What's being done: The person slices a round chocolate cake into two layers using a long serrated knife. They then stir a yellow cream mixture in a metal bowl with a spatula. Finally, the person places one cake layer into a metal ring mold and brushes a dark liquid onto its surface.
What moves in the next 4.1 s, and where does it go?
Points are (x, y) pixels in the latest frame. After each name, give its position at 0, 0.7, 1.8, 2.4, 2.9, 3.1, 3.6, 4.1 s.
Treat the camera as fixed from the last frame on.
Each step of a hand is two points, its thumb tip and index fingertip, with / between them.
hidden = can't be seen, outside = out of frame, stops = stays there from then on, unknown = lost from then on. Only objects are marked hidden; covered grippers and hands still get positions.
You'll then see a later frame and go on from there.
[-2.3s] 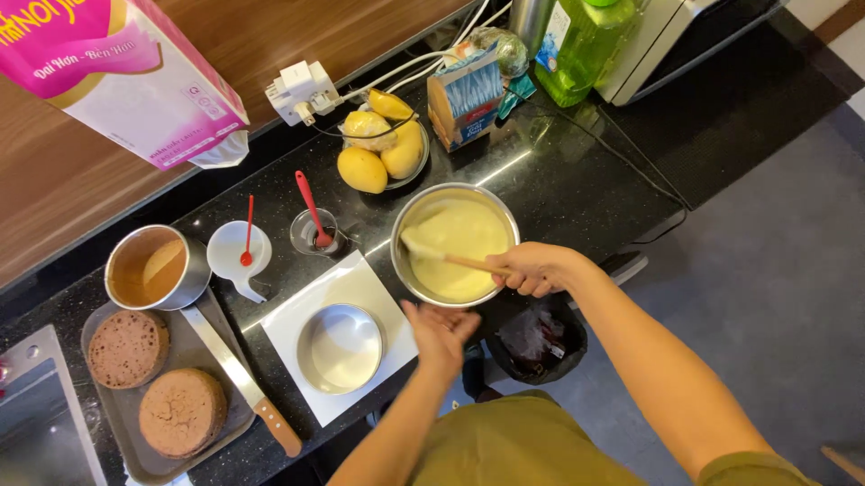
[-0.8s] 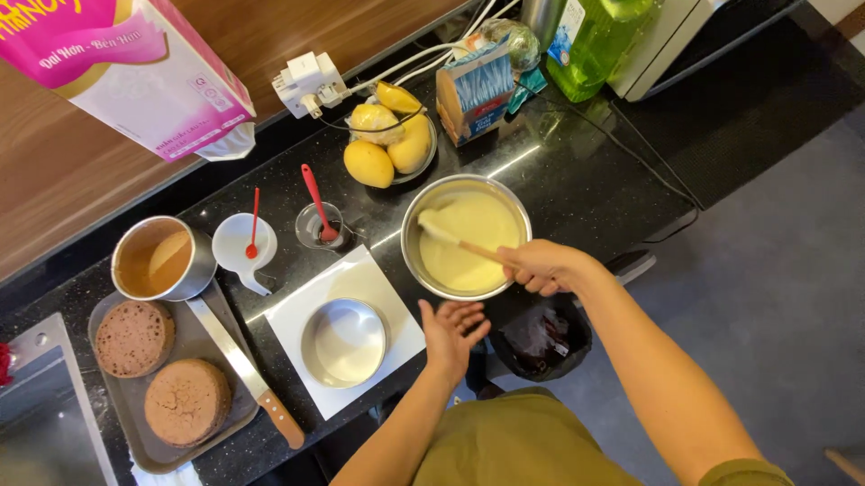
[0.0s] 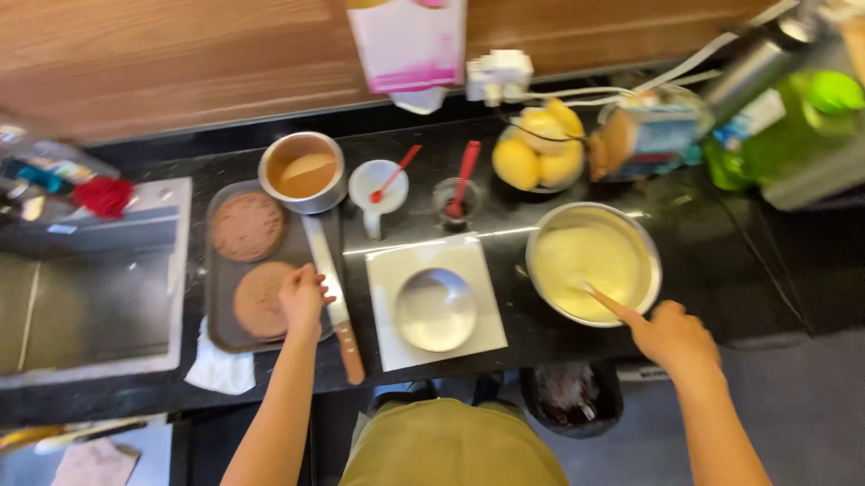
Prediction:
metal bowl of yellow cream: (593, 265) (593, 265) (500, 274) (303, 338) (312, 337) (315, 336) (405, 289) (579, 278)
wooden-handled spatula: (622, 312) (624, 310) (592, 285) (510, 303) (494, 299) (509, 299) (527, 286) (641, 297)
left hand: (309, 268)/(312, 270) (443, 301)/(439, 295) (477, 332)/(461, 323) (316, 393)/(299, 412) (324, 396)/(306, 408) (329, 391)/(311, 406) (400, 353)/(385, 362) (543, 319)/(529, 309)
right hand: (612, 298)/(668, 321) (618, 308)/(639, 327) (649, 324)/(656, 330) (536, 328)/(552, 330) (505, 321)/(527, 313) (524, 324)/(548, 322) (568, 320)/(579, 317) (681, 313)/(672, 312)

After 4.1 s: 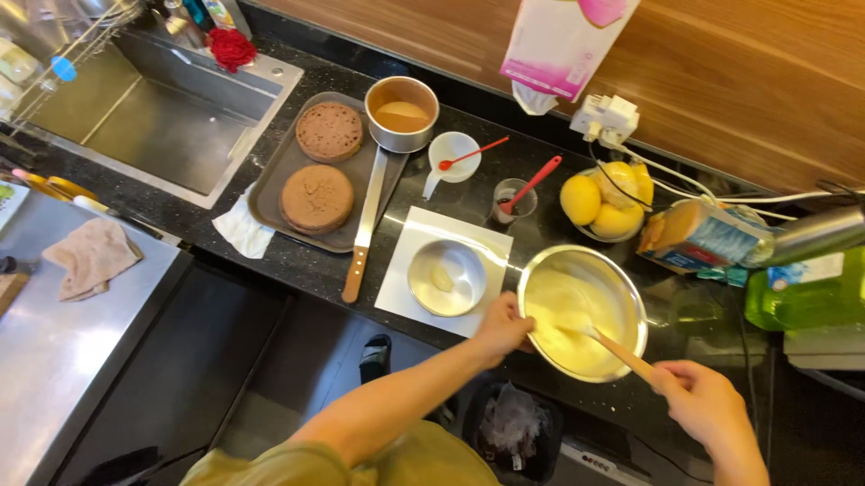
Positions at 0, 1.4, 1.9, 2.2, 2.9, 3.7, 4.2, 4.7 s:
metal bowl of yellow cream: (581, 313) (608, 322) stops
wooden-handled spatula: (627, 358) (651, 370) stops
porous chocolate cake layer: (328, 131) (333, 120) (324, 125) (337, 152) (450, 266) (450, 272) stops
left hand: (534, 326)/(526, 312) (317, 108)/(295, 122) (313, 116)/(298, 111) (328, 142)/(305, 132) (442, 247)/(433, 224) (441, 266)/(435, 236) (443, 304)/(440, 222) (428, 316)/(451, 244)
right hand: (661, 374)/(652, 374) (438, 242)/(437, 243) (445, 252)/(444, 253) (450, 251)/(453, 248) (477, 276)/(492, 275) (468, 274)/(488, 272) (463, 273)/(483, 252) (461, 277)/(479, 259)

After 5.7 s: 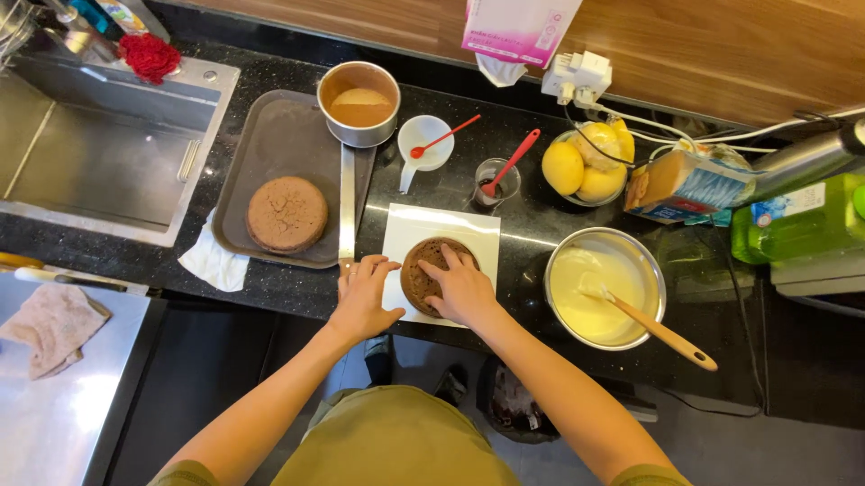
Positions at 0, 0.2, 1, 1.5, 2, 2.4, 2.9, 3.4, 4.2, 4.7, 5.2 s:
porous chocolate cake layer: (438, 277) (439, 277) (440, 273) (443, 274) (442, 274) (443, 282) (437, 279) (441, 278) (368, 268) (393, 273) (418, 277)
left hand: (402, 315)/(398, 269) (414, 318)/(410, 283) (442, 319)/(438, 256) (431, 293)/(438, 250) (435, 297)/(446, 250) (440, 311)/(457, 254) (461, 309)/(472, 284) (442, 313)/(467, 280) (376, 283)/(368, 278) unknown
right hand: (427, 300)/(422, 264) (428, 300)/(421, 265) (454, 304)/(445, 249) (460, 304)/(449, 252) (455, 288)/(454, 250) (501, 291)/(508, 268) (506, 309)/(506, 297) (498, 296)/(498, 291) (414, 288)/(423, 275) unknown

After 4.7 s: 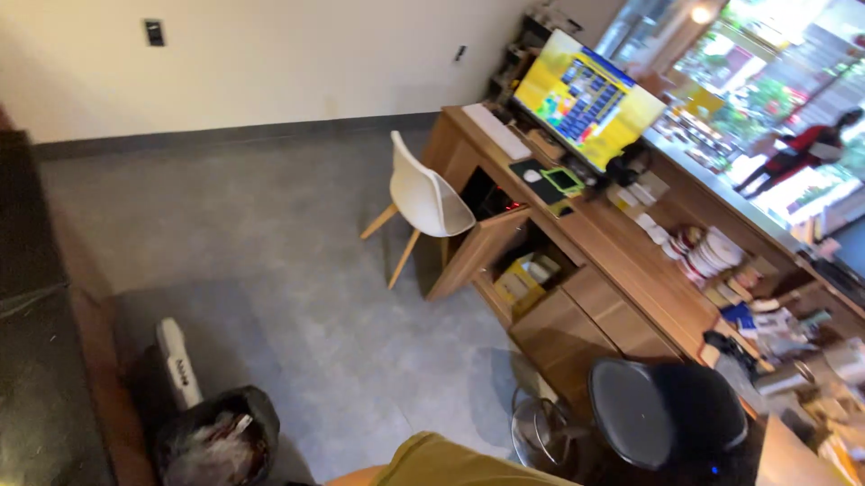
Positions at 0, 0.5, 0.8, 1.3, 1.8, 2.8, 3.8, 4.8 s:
porous chocolate cake layer: (283, 377) (304, 355) (316, 342) stops

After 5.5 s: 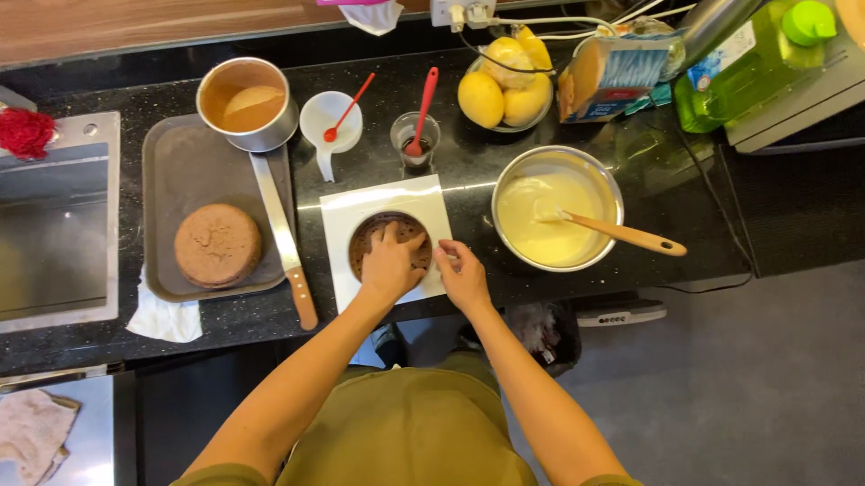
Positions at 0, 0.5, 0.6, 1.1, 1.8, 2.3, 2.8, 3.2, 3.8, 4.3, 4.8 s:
small clear cup of dark liquid: (415, 136) (415, 136) (415, 136) (417, 138) (340, 219) (348, 229) (325, 230) (333, 234) (353, 229) (334, 226) (359, 231)
red silicone pastry brush: (423, 111) (423, 111) (423, 111) (424, 115) (344, 210) (388, 224) (421, 226) (428, 230) (414, 230) (426, 234) (384, 234)
left hand: (423, 274)/(423, 240) (409, 236)/(413, 222) (407, 209)/(399, 189) (429, 155)/(409, 117) (350, 233)/(322, 184) (349, 245)/(324, 200) (328, 248)/(299, 204) (335, 251)/(307, 207) (349, 249)/(326, 204) (334, 244)/(308, 201) (354, 251)/(334, 203)
right hand: (438, 251)/(440, 244) (476, 276)/(472, 270) (473, 270)/(474, 259) (458, 243)/(468, 232) (320, 187)/(325, 193) (398, 204)/(385, 217) (436, 213)/(429, 220) (436, 223)/(427, 227) (443, 215)/(425, 223) (424, 226)/(419, 232) (388, 220)/(378, 230)

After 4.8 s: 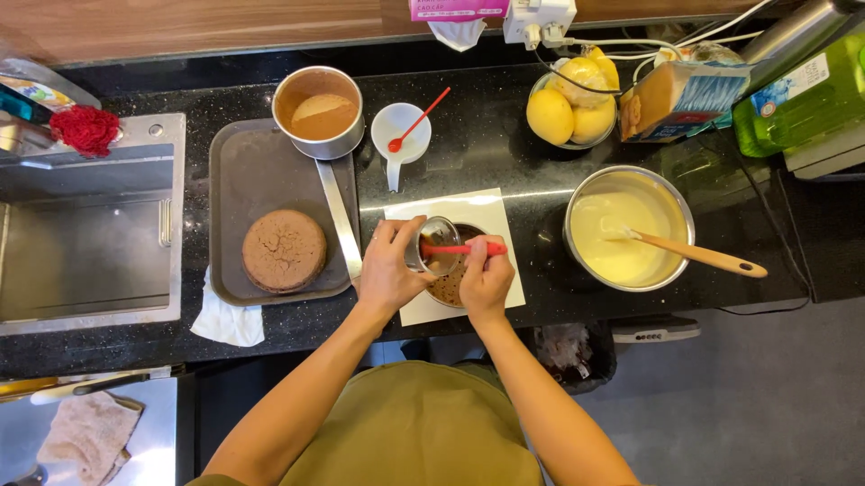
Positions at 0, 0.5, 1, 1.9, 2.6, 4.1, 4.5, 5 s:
small clear cup of dark liquid: (434, 246) (409, 238) (420, 244) (395, 238) (421, 248) (399, 239) (406, 245) (424, 256)
red silicone pastry brush: (464, 250) (506, 249) (490, 255) (484, 242) (473, 251) (478, 252) (513, 257) (472, 254)
left hand: (438, 266)/(425, 219) (419, 256)/(400, 213) (428, 265)/(409, 220) (400, 262)/(382, 215) (433, 268)/(412, 223) (406, 261)/(389, 216) (408, 265)/(395, 221) (428, 274)/(414, 228)
right hand: (484, 239)/(470, 248) (534, 241)/(522, 251) (513, 253)/(500, 255) (503, 235)/(495, 241) (508, 237)/(487, 245) (506, 238)/(495, 249) (533, 248)/(522, 258) (507, 239)/(487, 248)

